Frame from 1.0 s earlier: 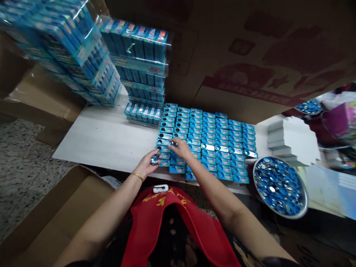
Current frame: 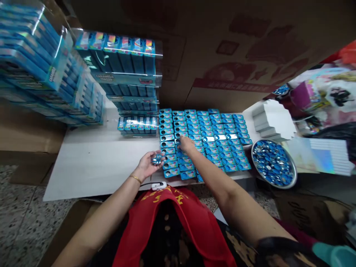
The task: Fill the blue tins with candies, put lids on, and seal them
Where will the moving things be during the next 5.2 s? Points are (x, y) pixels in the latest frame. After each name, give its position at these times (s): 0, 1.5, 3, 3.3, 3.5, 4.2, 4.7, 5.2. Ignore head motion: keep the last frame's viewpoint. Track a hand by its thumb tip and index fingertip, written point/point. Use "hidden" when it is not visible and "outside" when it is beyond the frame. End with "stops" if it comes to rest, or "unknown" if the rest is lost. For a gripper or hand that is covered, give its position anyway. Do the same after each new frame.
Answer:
handful of small round blue lids: (157, 159) (160, 151) (157, 148) (160, 148) (162, 147) (159, 143) (164, 140) (163, 141)
left hand: (156, 153)/(160, 151) (160, 150)/(164, 144) (159, 142)/(161, 142) (163, 142)/(164, 144) (164, 140)/(167, 141) (156, 136)/(161, 135) (162, 139)/(163, 136) (163, 139)/(163, 136)
right hand: (178, 147)/(179, 140) (178, 142)/(179, 134) (177, 136)/(177, 128) (165, 140)/(165, 137) (169, 136)/(168, 136) (171, 131)/(171, 127) (167, 139)/(163, 135) (174, 128)/(174, 128)

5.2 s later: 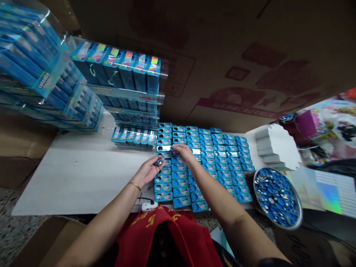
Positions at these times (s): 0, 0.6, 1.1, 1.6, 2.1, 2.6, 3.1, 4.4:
handful of small round blue lids: (159, 162) (154, 158) (154, 157) (155, 157) (152, 156) (153, 160) (148, 161) (142, 157)
left hand: (159, 159)/(159, 156) (153, 156)/(153, 154) (154, 153)/(153, 153) (156, 155)/(155, 153) (153, 152)/(154, 152) (152, 154)/(153, 155) (148, 159)/(148, 155) (140, 154)/(143, 151)
right hand: (173, 147)/(172, 147) (176, 141)/(177, 135) (155, 157)/(155, 153) (176, 138)/(174, 136) (175, 136)/(176, 131) (157, 156)/(154, 155) (176, 129)/(178, 125) (161, 127)/(163, 123)

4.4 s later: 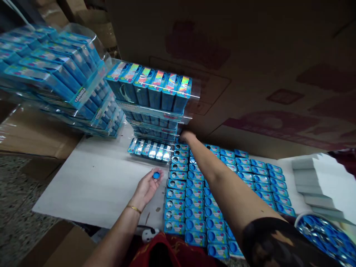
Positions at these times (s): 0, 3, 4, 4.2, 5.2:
handful of small round blue lids: hidden outside (207, 225) (175, 227) (146, 224)
left hand: (154, 171)/(158, 169) (210, 221)/(206, 213) (206, 214)/(210, 215) (176, 214)/(179, 214) (149, 217)/(154, 213)
right hand: (179, 141)/(180, 138) outside/(351, 255) (237, 224)/(229, 206) (213, 213)/(206, 203) (172, 223)/(171, 210)

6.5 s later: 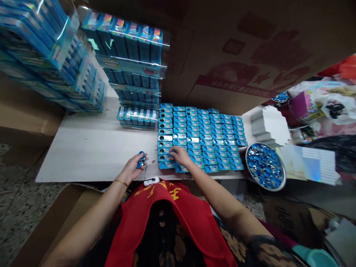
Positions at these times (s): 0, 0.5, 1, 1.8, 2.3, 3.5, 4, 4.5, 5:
handful of small round blue lids: (142, 161) (140, 162) (144, 162) (144, 159) (140, 156) (141, 152) (153, 145) (148, 146) (141, 146)
left hand: (144, 154)/(146, 155) (143, 156)/(145, 157) (149, 156)/(151, 156) (148, 152)/(148, 151) (143, 151)/(147, 148) (143, 148)/(144, 145) (151, 141)/(153, 140) (151, 141)/(151, 140) (144, 144)/(145, 140)
right hand: (171, 153)/(168, 152) (163, 156)/(162, 149) (158, 152)/(157, 151) (150, 158)/(145, 154) (162, 144)/(162, 138) (162, 136)/(162, 132) (151, 149)/(150, 144) (160, 137)/(159, 136) (160, 128)/(159, 128)

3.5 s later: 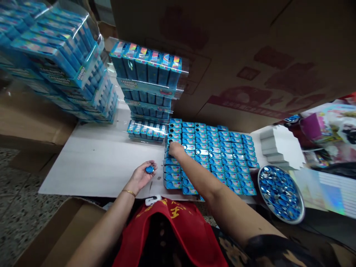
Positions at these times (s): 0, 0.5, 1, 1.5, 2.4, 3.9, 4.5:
handful of small round blue lids: (150, 169) (162, 163) (157, 163) (150, 162) (153, 162) (156, 163) (153, 165)
left hand: (151, 164)/(153, 161) (160, 158)/(163, 158) (160, 158)/(161, 157) (153, 160)/(154, 156) (156, 160)/(156, 157) (150, 152)/(158, 154) (151, 155)/(155, 155)
right hand: (171, 152)/(170, 147) (160, 166)/(159, 160) (169, 154)/(168, 152) (169, 144)/(168, 143) (172, 145)/(170, 140) (159, 156)/(157, 155) (176, 133)/(176, 132)

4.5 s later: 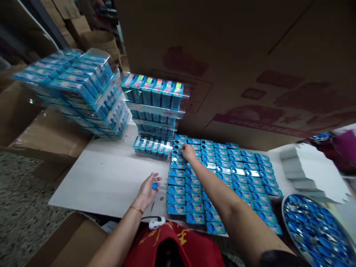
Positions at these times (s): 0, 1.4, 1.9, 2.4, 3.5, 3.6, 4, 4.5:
left hand: (154, 173)/(157, 174) (152, 170)/(155, 169) (151, 176)/(154, 176) (160, 174)/(162, 174) (140, 184)/(142, 180) (141, 178)/(142, 175) (135, 139)/(132, 139) (132, 143)/(132, 145)

